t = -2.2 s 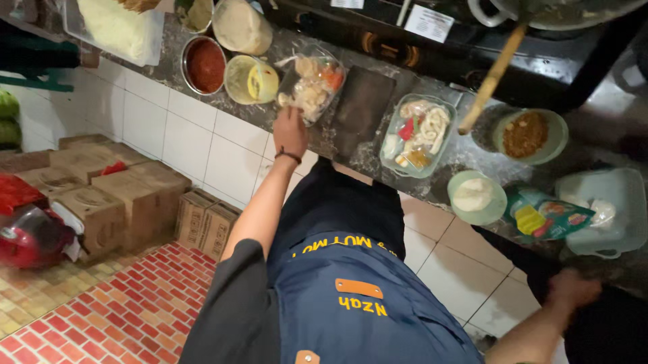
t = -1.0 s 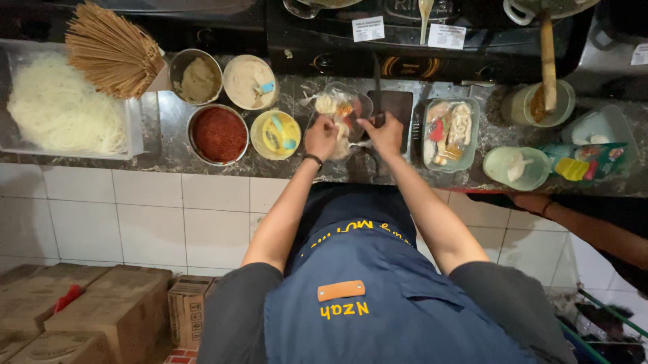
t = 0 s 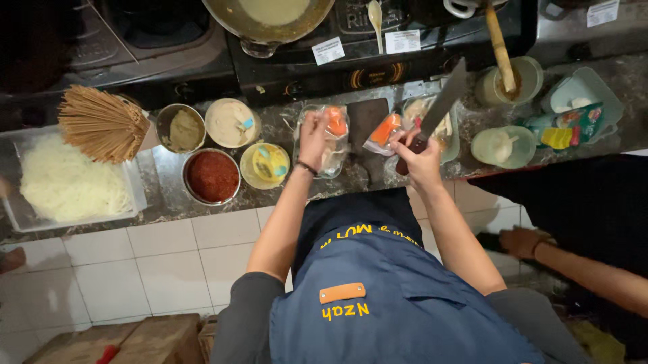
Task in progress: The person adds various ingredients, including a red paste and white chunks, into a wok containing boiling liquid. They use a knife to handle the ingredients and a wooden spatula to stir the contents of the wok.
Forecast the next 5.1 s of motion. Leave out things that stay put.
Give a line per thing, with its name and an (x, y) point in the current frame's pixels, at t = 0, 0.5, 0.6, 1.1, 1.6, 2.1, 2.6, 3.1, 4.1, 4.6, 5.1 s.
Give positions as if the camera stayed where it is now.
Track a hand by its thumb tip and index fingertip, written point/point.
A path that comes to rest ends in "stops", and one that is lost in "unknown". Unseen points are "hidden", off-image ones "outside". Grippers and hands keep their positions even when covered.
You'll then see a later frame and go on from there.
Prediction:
large knife with dark handle: (433, 114) (399, 99) (404, 97) (426, 92) (375, 138) (401, 88) (334, 136) (340, 109) (422, 96) (429, 145) (439, 149)
small plastic bag of orange pieces: (385, 132) (354, 117) (352, 117) (359, 142) (329, 123) (358, 145) (349, 131) (341, 120) outside outside outside
left hand: (329, 116)/(328, 117) (355, 128)/(351, 106) (350, 127)/(347, 105) (348, 125)/(353, 113) (323, 106)/(329, 109) (367, 135)/(362, 122) (347, 143)/(343, 135) (336, 118)/(345, 109) outside outside outside
right hand: (394, 144)/(408, 147) (363, 132)/(377, 135) (368, 130)/(383, 131) (366, 126)/(384, 128) (389, 153)/(404, 153) (392, 119)/(404, 110) (351, 149)/(364, 138) (341, 128)/(354, 135) (400, 113)/(395, 125) (408, 159)/(407, 166) (416, 163)/(415, 170)

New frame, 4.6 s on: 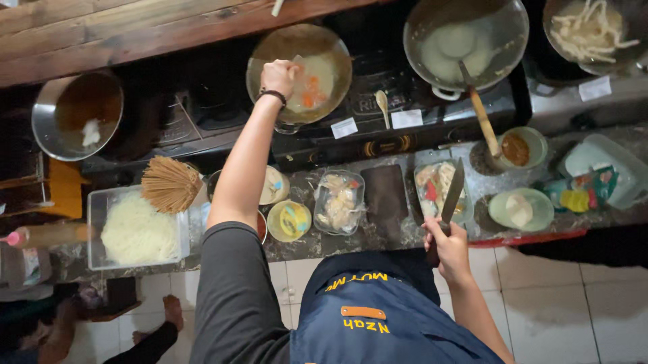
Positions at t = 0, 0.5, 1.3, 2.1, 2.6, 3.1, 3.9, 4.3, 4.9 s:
large knife with dark handle: (449, 207) (457, 210) (481, 239) (480, 261) (533, 287) (509, 281) (467, 270) (364, 186) (386, 176)
small plastic bag of orange pieces: (307, 83) (302, 83) (311, 97) (422, 259) hidden hidden hidden hidden hidden
small plastic bag of pale chunks: hidden hidden hidden hidden hidden hidden (324, 194) (325, 170) (352, 188)
left hand: (301, 65)/(299, 64) (299, 70)/(293, 68) (298, 76)/(291, 76) (420, 240)/(424, 237) (423, 275)/(419, 271) (326, 251)/(322, 252) (313, 180)/(312, 178) (324, 157)/(333, 153) (356, 191)/(348, 171)
right hand: (429, 219)/(429, 226) (436, 223)/(436, 230) (462, 248)/(461, 258) (474, 287)/(485, 286) (512, 271)/(515, 272) (516, 216)/(517, 214) (454, 281)/(457, 281) (374, 197)/(386, 196) (372, 181)/(371, 174)

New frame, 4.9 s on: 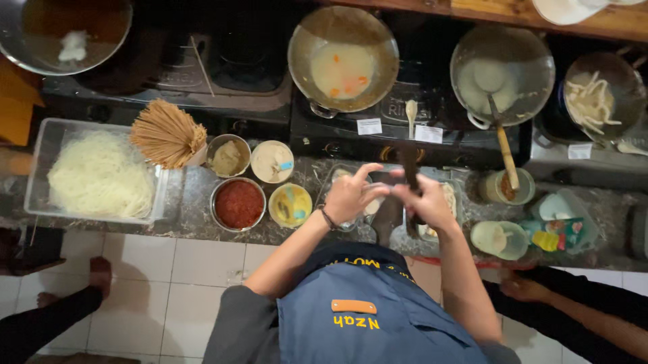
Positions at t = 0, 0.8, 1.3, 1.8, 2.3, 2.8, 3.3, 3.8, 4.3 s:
large knife with dark handle: (411, 184) (406, 204) (418, 203) (429, 211) (438, 252) (490, 300) (486, 308) (480, 317) (376, 194)
small plastic bag of pale chunks: (377, 188) (270, 126) (323, 62) (321, 55) (422, 244) hidden hidden hidden hidden
small plastic bag of white chunks: hidden hidden hidden hidden hidden hidden (316, 207) (327, 200) (334, 202)
left hand: (386, 192)/(381, 170) (261, 112)/(274, 113) (327, 68)/(324, 56) (320, 39)/(318, 44) (414, 243)/(417, 241) (405, 283)/(403, 272) (313, 210)/(306, 206) (334, 192)/(324, 184) (329, 197)/(329, 197)
right hand: (398, 186)/(394, 179) (385, 218)/(383, 227) (399, 214)/(399, 224) (410, 226)/(409, 225) (430, 264)/(434, 259) (478, 284)/(484, 289) (482, 234)/(479, 235) (463, 310)/(458, 305) (370, 201)/(376, 200)

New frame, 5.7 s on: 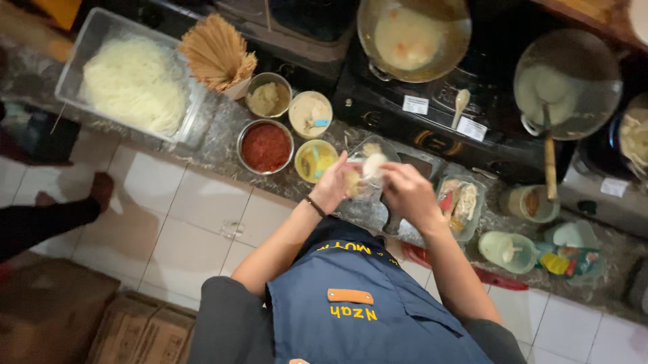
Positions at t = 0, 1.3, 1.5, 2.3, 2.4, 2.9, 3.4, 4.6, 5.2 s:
large knife with dark handle: (393, 207) (408, 139) (408, 135) (413, 175) (441, 164) (471, 144) (425, 138) (441, 194) (426, 274)
small plastic bag of white chunks: (364, 172) (384, 171) (376, 159) (386, 156) (407, 138) (424, 136) (414, 153) (399, 34) (416, 266)
left hand: (347, 158)/(363, 165) (382, 153)/(393, 136) (380, 155)/(378, 131) (384, 147)/(390, 138) (396, 141)/(402, 127) (421, 125)/(426, 126) (420, 147)/(423, 150) (416, 18)/(407, 18) (426, 267)/(426, 265)
right hand: (387, 186)/(384, 174) (414, 161)/(419, 150) (398, 163)/(406, 144) (395, 173)/(394, 189) (424, 156)/(420, 173) (451, 159)/(457, 143) (437, 164)/(439, 129) (436, 205)/(436, 192) (413, 269)/(416, 275)

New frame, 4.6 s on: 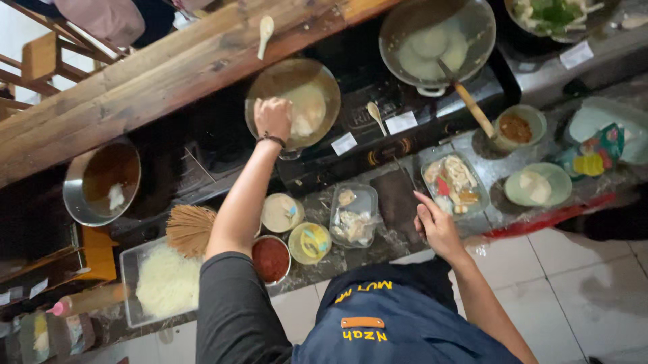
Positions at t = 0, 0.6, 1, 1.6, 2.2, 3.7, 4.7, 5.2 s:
large knife with dark handle: (416, 194) (481, 261) (553, 269) (547, 281) (541, 293) (406, 248) (375, 237) (371, 221)
small plastic bag of white chunks: (289, 117) (462, 263) hidden hidden hidden hidden hidden hidden
small plastic bag of cream-colored pieces: hidden hidden hidden (346, 241) (359, 232) (358, 237) (347, 225) (365, 238)
left hand: (289, 100)/(284, 104) (467, 259)/(469, 256) (455, 256)/(450, 254) (338, 231)/(330, 227) (354, 227)/(347, 224) (364, 240)/(355, 229) (348, 224)/(354, 214) (368, 242)/(364, 236)
right hand: (419, 207)/(413, 194) (464, 267)/(472, 269) (528, 259)/(528, 259) (529, 199)/(523, 199) (517, 295)/(513, 290) (409, 268)/(414, 263) (389, 250)/(399, 247) (370, 237)/(373, 230)

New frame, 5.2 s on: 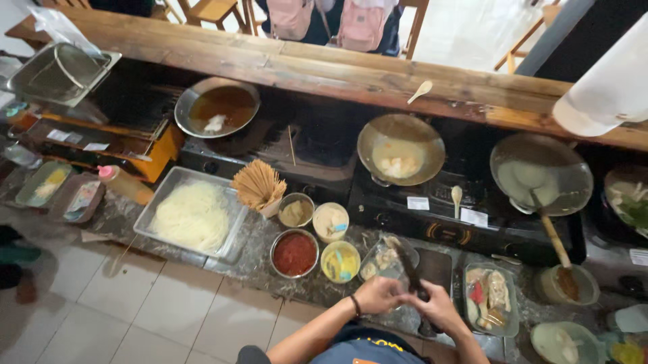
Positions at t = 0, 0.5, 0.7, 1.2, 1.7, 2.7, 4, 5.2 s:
large knife with dark handle: (413, 283) (415, 306) (452, 314) (487, 351) outside outside hidden hidden
small plastic bag of cream-colored pieces: (401, 294) (350, 213) (366, 168) (393, 147) outside hidden hidden hidden
left hand: (406, 298)/(403, 292) (356, 214)/(364, 212) (372, 173)/(374, 159) (401, 140)/(399, 136) outside (368, 281)/(361, 272) (440, 356)/outside (381, 293)/(385, 307)
right hand: (406, 296)/(409, 293) (408, 324)/(417, 335) (437, 328)/(439, 341) (469, 353)/(466, 359) outside outside outside (493, 328)/(484, 334)

